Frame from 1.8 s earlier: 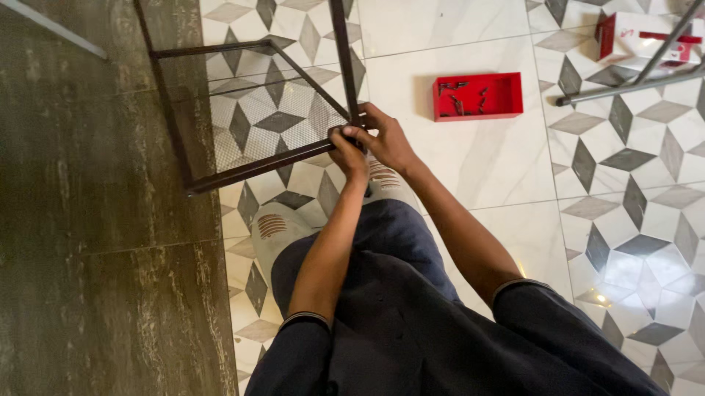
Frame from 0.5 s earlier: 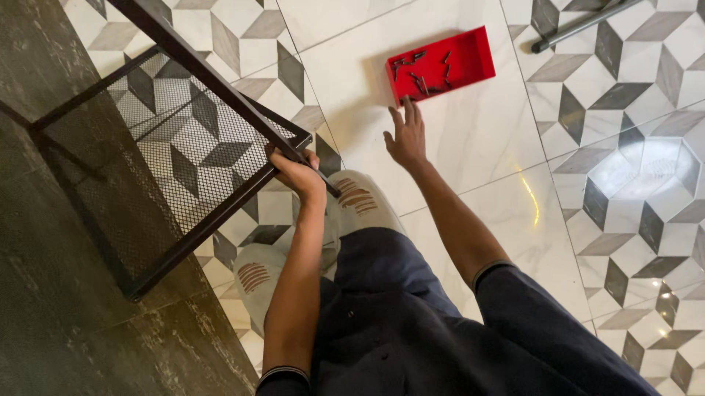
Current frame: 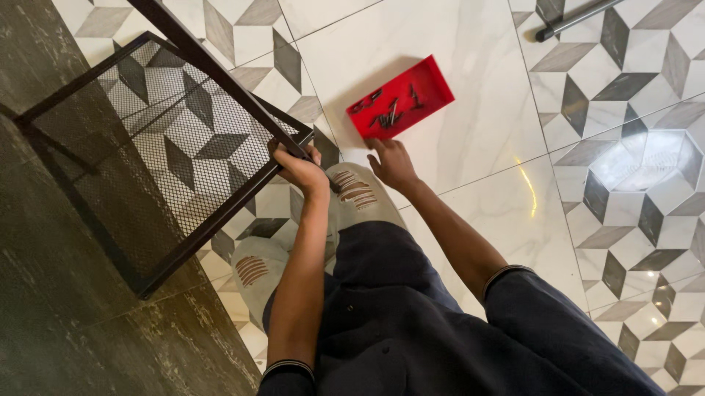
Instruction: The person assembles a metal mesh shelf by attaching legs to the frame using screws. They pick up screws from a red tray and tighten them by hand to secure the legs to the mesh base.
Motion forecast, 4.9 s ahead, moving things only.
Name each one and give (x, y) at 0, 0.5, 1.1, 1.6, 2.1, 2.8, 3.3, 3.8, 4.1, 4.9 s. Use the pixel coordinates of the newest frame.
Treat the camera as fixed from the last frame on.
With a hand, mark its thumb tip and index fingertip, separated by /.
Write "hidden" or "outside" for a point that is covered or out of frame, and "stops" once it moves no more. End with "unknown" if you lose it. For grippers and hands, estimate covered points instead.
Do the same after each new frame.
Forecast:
dark metal shelf leg: (235, 88) (228, 93) (241, 100) (260, 99) (259, 99) (270, 99) (267, 97) (266, 101) (269, 99) (274, 95)
red screw tray: (401, 101) (391, 114) stops
small dark screw: hidden hidden hidden (345, 134) (307, 163) (302, 166) (299, 174) stops
left hand: (277, 145)/(296, 147) (280, 148)/(296, 145) (280, 149)/(296, 150) (286, 141)/(301, 148) (284, 145)/(294, 143) (290, 146)/(299, 144) (288, 147)/(298, 146) (289, 151)/(298, 146) (289, 148)/(301, 147) (292, 146)/(303, 144)
right hand: (371, 158)/(369, 145) (382, 129)/(385, 123) (371, 136)/(373, 131) (354, 141)/(352, 134) (322, 170)/(318, 161) (310, 172)/(307, 163) (302, 180)/(294, 158) (301, 183)/(297, 165) (307, 174)/(308, 168) (306, 179)/(307, 168)

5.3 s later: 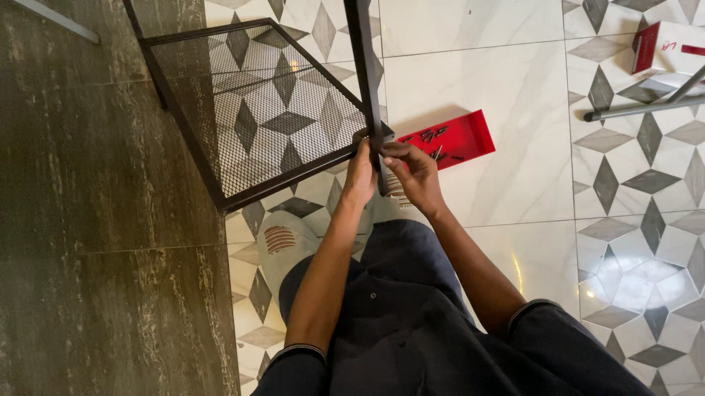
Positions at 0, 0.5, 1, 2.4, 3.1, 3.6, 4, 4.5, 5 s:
dark metal mesh shelf frame: (254, 111) (254, 112) (256, 111) (249, 130) (254, 129) (255, 127) (252, 127) (249, 123) (250, 120)
dark metal shelf leg: (368, 88) (368, 90) (364, 88) (397, 97) (407, 87) (410, 90) (410, 90) (403, 93) (416, 108)
left hand: (365, 138)/(379, 139) (367, 139)/(378, 137) (366, 140)/(384, 140) (348, 152)/(357, 148) (355, 153)/(363, 147) (357, 147)/(367, 144) (358, 146)/(374, 143) (365, 151)/(364, 143) (370, 149)/(365, 146)

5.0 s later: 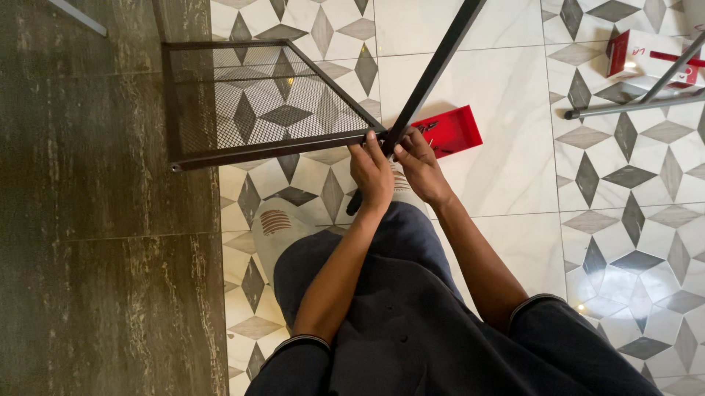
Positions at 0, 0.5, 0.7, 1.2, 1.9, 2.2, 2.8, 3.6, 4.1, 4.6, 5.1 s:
dark metal shelf leg: (419, 97) (410, 97) (404, 97) (405, 95) (408, 94) (409, 94) (411, 94) (411, 91) (413, 83) stops
right hand: (398, 147)/(393, 131) (396, 144)/(404, 133) (394, 145)/(400, 140) (392, 144)/(399, 147) (392, 142)/(396, 153) (393, 143)/(400, 153) (395, 147)/(402, 152) (393, 147)/(401, 153) (390, 148)/(399, 155) stops

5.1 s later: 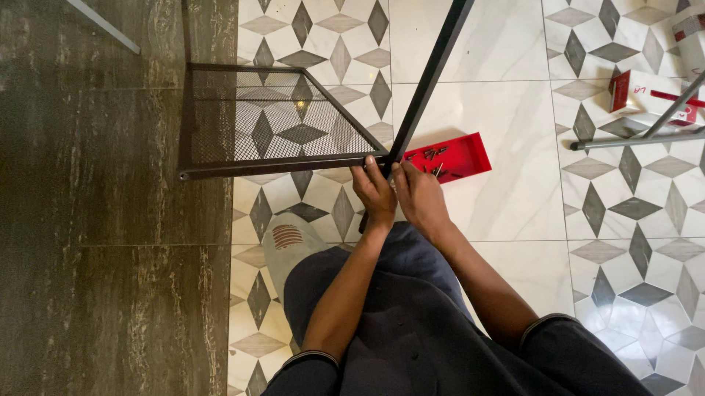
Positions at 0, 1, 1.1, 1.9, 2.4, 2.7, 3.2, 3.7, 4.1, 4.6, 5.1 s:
dark metal shelf leg: (418, 108) (417, 106) (418, 105) (427, 86) (427, 81) (425, 83) (424, 91) (408, 110) (403, 117) stops

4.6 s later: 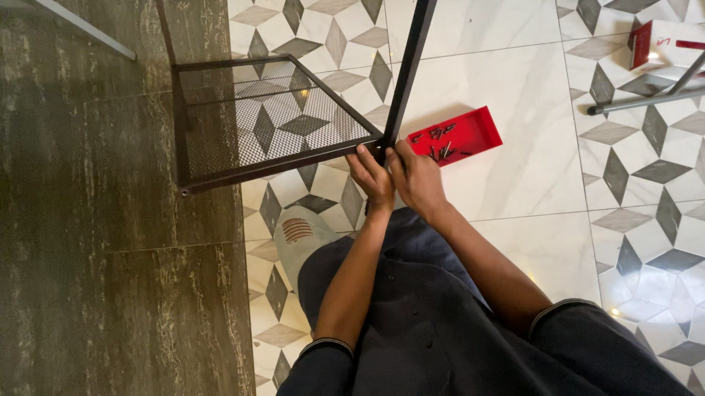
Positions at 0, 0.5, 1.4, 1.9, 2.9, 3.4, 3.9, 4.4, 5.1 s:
dark metal mesh shelf frame: (264, 121) (263, 119) (265, 118) (267, 116) (254, 105) (253, 99) (256, 105) (259, 117) (257, 115)
dark metal shelf leg: (400, 97) (399, 94) (403, 95) (403, 98) (402, 83) (398, 74) (401, 62) stops
small silver hex key: hidden hidden hidden hidden (444, 138) (438, 128) (431, 142) (410, 154) (399, 154)
left hand: (363, 147)/(363, 140) (361, 147)/(363, 140) (363, 146)/(362, 138) (364, 146)/(362, 137) (364, 135)/(367, 129) (357, 135)/(357, 122) (356, 141)/(359, 131) stops
right hand: (390, 152)/(397, 158) (390, 150)/(390, 157) (393, 147)/(395, 154) (451, 131)/(448, 146) (441, 143)/(445, 146) (444, 137)/(443, 134) (428, 150)/(428, 144) (417, 162)/(411, 155) (405, 159)/(406, 152)

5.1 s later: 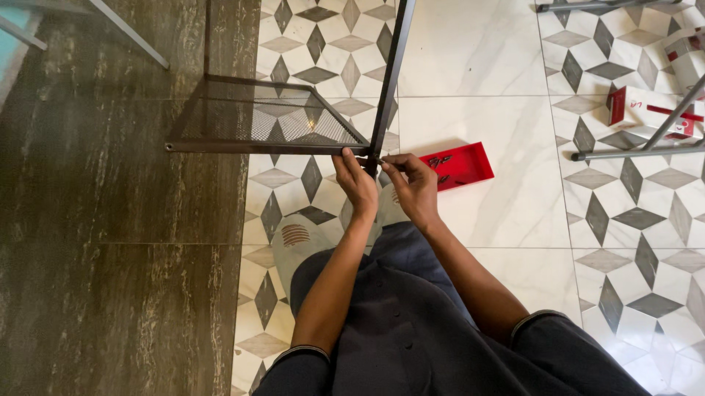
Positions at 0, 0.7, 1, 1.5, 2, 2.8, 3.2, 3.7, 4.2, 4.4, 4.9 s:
dark metal shelf leg: (389, 88) (389, 91) (392, 90) (396, 91) (400, 92) (405, 94) stops
small silver hex key: (381, 162) (380, 163) (379, 167) (390, 159) (390, 160) (388, 161) (395, 158) (385, 147) (387, 171) (390, 167) (380, 148)
right hand: (386, 167)/(387, 161) (383, 169)/(386, 164) (381, 170)/(385, 168) (387, 163)/(386, 155) (377, 166)/(372, 156) (400, 173)/(392, 156) (405, 150)/(401, 136) (385, 153)/(387, 137) (376, 188)/(386, 174) (394, 181)/(400, 164) (383, 151)/(382, 140)

